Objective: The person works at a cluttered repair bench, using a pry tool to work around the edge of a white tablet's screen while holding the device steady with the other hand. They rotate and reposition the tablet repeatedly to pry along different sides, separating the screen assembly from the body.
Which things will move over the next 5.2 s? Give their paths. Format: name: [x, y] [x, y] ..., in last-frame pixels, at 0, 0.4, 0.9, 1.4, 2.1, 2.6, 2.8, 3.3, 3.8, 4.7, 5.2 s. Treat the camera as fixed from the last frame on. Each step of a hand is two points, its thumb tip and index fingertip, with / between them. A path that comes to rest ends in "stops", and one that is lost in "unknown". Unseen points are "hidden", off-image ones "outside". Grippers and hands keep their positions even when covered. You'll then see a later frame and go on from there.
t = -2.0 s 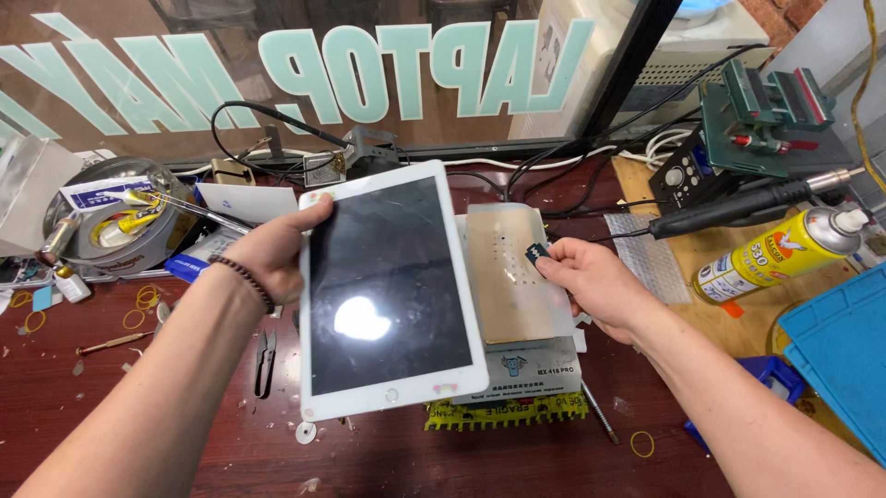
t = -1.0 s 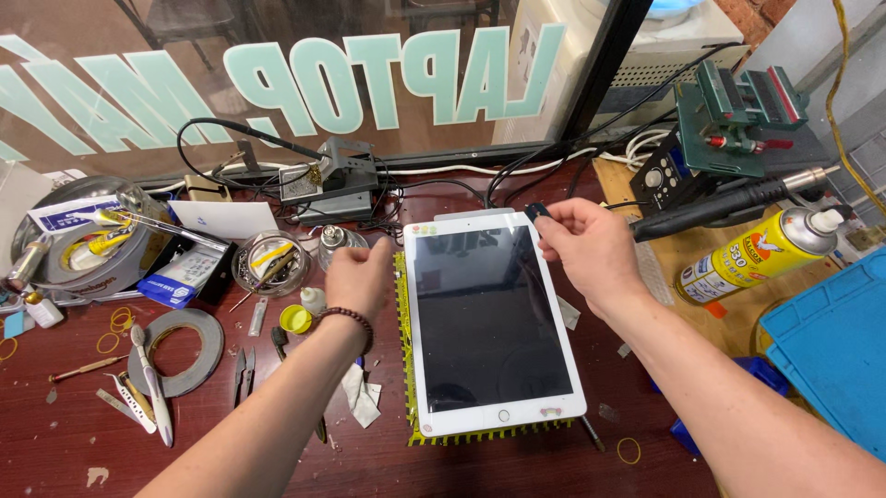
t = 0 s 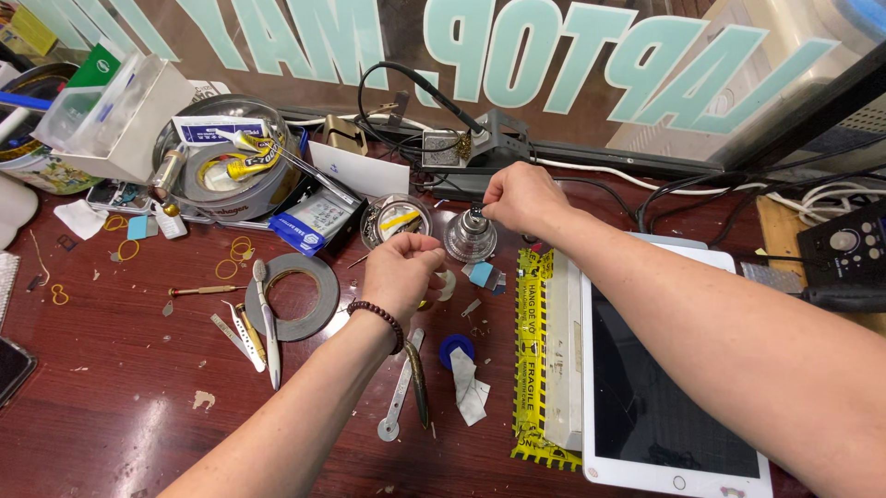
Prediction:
small black pry blade: [478, 209] [465, 207] [695, 209] [721, 260] [728, 254] [733, 254] [732, 256] [740, 263] [737, 261] [650, 244] [642, 247]
left hand: [442, 252]/[439, 250] [430, 262]/[431, 262] [560, 301]/[551, 303] [671, 340]/[631, 308] [679, 336]/[638, 307] [681, 336]/[638, 304] [679, 337]/[635, 305] [680, 327]/[639, 298] [680, 316]/[650, 292] [675, 310]/[646, 295] [676, 315]/[643, 303]
right hand: [488, 214]/[492, 205] [473, 209]/[480, 207] [712, 215]/[714, 214] [737, 265]/[738, 255] [741, 257]/[741, 250] [748, 259]/[746, 252] [748, 259]/[745, 252] [759, 268]/[758, 259] [750, 266]/[755, 260] [663, 247]/[668, 244] [655, 249]/[658, 244]

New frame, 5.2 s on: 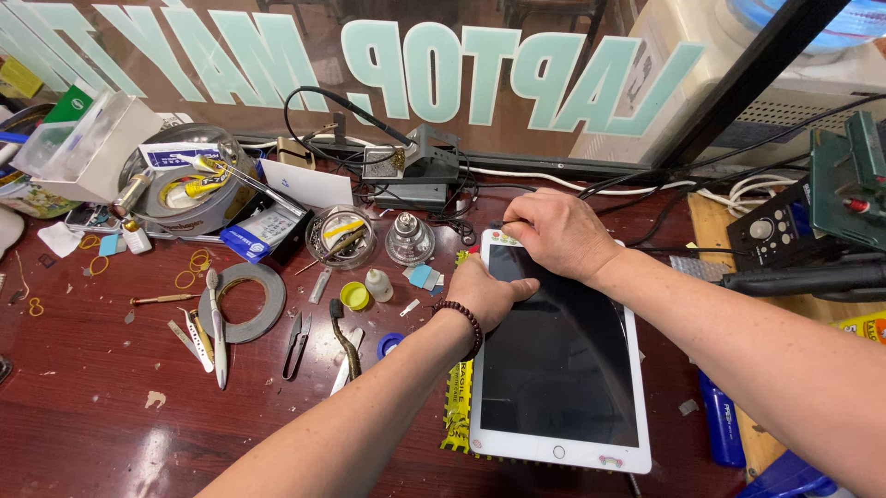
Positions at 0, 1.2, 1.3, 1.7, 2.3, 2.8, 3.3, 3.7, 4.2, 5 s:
white tablet: [558, 342] [556, 345] [556, 346] [557, 344] [552, 349] [541, 363] [542, 365] [547, 356] [556, 350] [554, 346]
small black pry blade: [497, 225] [577, 232] [587, 233] [591, 233] [590, 238] [586, 242] [586, 242] [586, 242] [586, 242] [585, 234]
left hand: [534, 288]/[513, 280] [532, 285]/[514, 278] [532, 287]/[514, 279] [531, 285]/[513, 278] [526, 283]/[488, 228] [552, 248]/[551, 243] [531, 198]/[517, 205] [463, 247]/[454, 263] [489, 273]/[479, 291] [520, 297]/[510, 287]
right hand: [508, 227]/[513, 223] [588, 240]/[589, 232] [598, 240]/[600, 234] [601, 240]/[606, 235] [598, 256]/[600, 228] [631, 323]/[648, 278] [606, 338]/[622, 295] [610, 337]/[623, 297] [640, 256]/[643, 208] [601, 241]/[604, 235]

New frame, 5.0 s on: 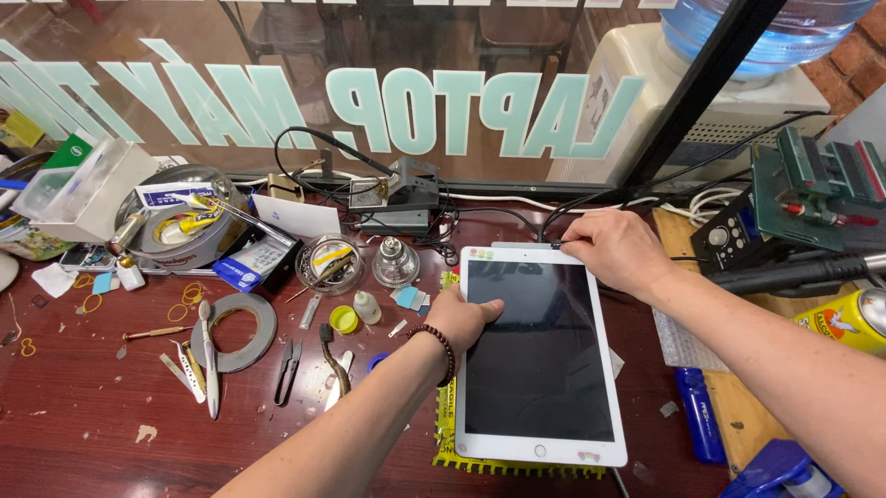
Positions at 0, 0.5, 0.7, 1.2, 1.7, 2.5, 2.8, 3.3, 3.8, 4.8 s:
small black pry blade: [556, 245] [499, 244] [485, 241] [479, 235] [478, 240] [476, 240] [479, 239] [527, 240] [542, 240] [549, 243]
left hand: [499, 301]/[490, 295] [499, 304]/[493, 297] [499, 300]/[492, 290] [500, 299]/[489, 288] [493, 290]/[474, 264] [494, 288]/[472, 265] [497, 288]/[480, 264] [494, 290]/[478, 267] [492, 279]/[469, 228] [550, 301]/[519, 251]
right hand: [567, 247]/[569, 241] [506, 245]/[511, 242] [488, 242]/[494, 238] [480, 239]/[483, 231] [475, 237]/[478, 231] [468, 240]/[472, 233] [477, 238]/[481, 232] [526, 243]/[529, 237] [544, 247]/[545, 236] [555, 248]/[559, 237]

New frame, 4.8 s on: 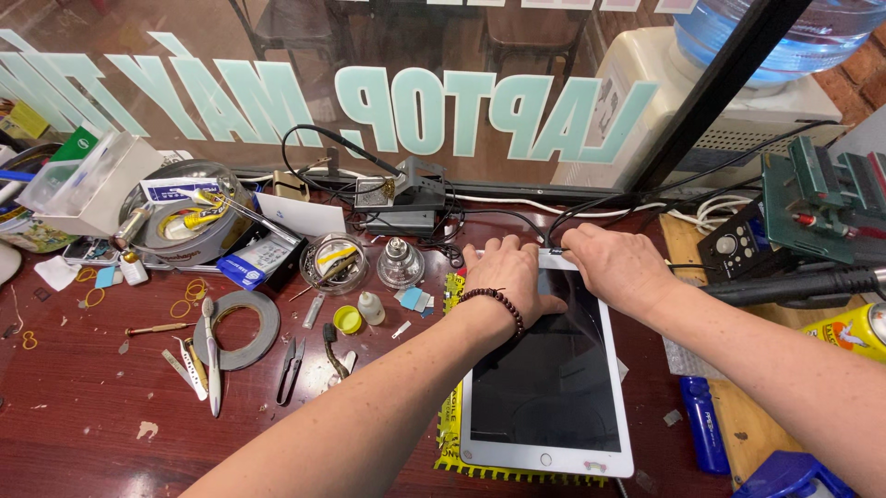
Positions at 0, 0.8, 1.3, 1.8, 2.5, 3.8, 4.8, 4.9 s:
small black pry blade: [558, 250] [569, 248] [573, 252] [573, 249] [570, 254] [538, 247] [517, 247] [517, 250]
left hand: [560, 311]/[529, 259] [564, 312]/[530, 260] [563, 313]/[528, 262] [561, 314]/[529, 262] [541, 320]/[497, 261] [491, 307]/[479, 302] stops
right hand: [566, 258]/[570, 246] [575, 255]/[579, 256] [585, 257]/[585, 248] [585, 257]/[586, 261] [583, 258]/[585, 250] [545, 257]/[552, 256] [528, 254]/[533, 248] [528, 253]/[531, 252]

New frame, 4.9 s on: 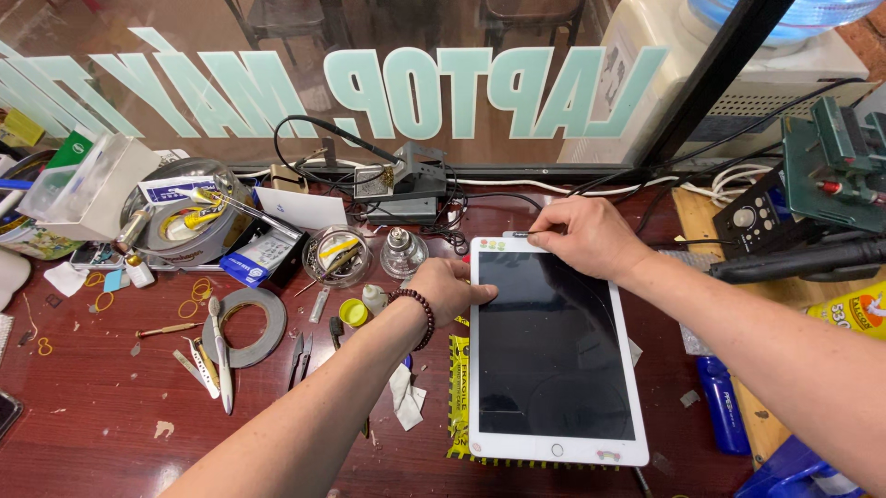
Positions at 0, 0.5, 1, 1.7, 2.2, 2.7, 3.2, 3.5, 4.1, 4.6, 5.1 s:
white tablet: [551, 343] [551, 340] [550, 341] [552, 343] [551, 344] [551, 346] [550, 347] [551, 350] [545, 376] stops
small black pry blade: [522, 234] [490, 229] [495, 232] [487, 234] [554, 235] [577, 235] [625, 191] [654, 266] [611, 347] [595, 342] [596, 342]
left hand: [495, 295]/[481, 286] [498, 291]/[489, 290] [495, 292]/[486, 290] [497, 293]/[485, 289] [496, 294]/[486, 297] [496, 295]/[485, 290] [499, 296]/[483, 289] [491, 290]/[468, 257] [556, 252]/[554, 247] [563, 236]/[572, 234] [597, 232]/[579, 233]
right hand: [534, 237]/[538, 235] [500, 236]/[504, 231] [495, 237]/[499, 232] [499, 237]/[507, 233] [568, 240]/[570, 233] [593, 242]/[598, 233] [627, 203]/[628, 208] [655, 276]/[654, 287] [611, 359]/[603, 368] [596, 353]/[589, 361] [595, 352]/[591, 359]

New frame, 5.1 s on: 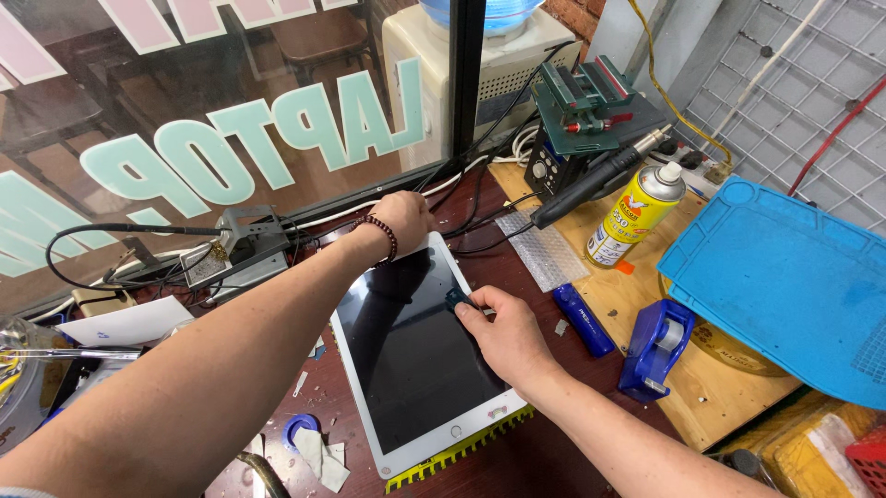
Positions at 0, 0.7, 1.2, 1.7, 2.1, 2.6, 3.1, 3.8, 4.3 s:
white tablet: [424, 344] [422, 344] [424, 343] [429, 339] [428, 332] [425, 332] [427, 339] [416, 338] [437, 361]
small black pry blade: [457, 299] [460, 298] [461, 296] [463, 294] [465, 292] [463, 291] [479, 300] [465, 304] [462, 295]
left hand: [433, 212]/[421, 219] [416, 226]/[411, 229] [431, 225]/[427, 227] [428, 228]/[432, 221] [435, 221]/[435, 214] [436, 211]/[437, 206] [315, 202]/[318, 227] [333, 262]/[340, 272] [337, 327]/[361, 342]
right hand: [458, 307]/[460, 314] [462, 307]/[464, 316] [465, 306]/[463, 315] [466, 303]/[465, 311] [466, 301]/[465, 308] [465, 301]/[465, 310] [482, 310]/[481, 318] [467, 312]/[467, 323] [472, 303]/[476, 309]

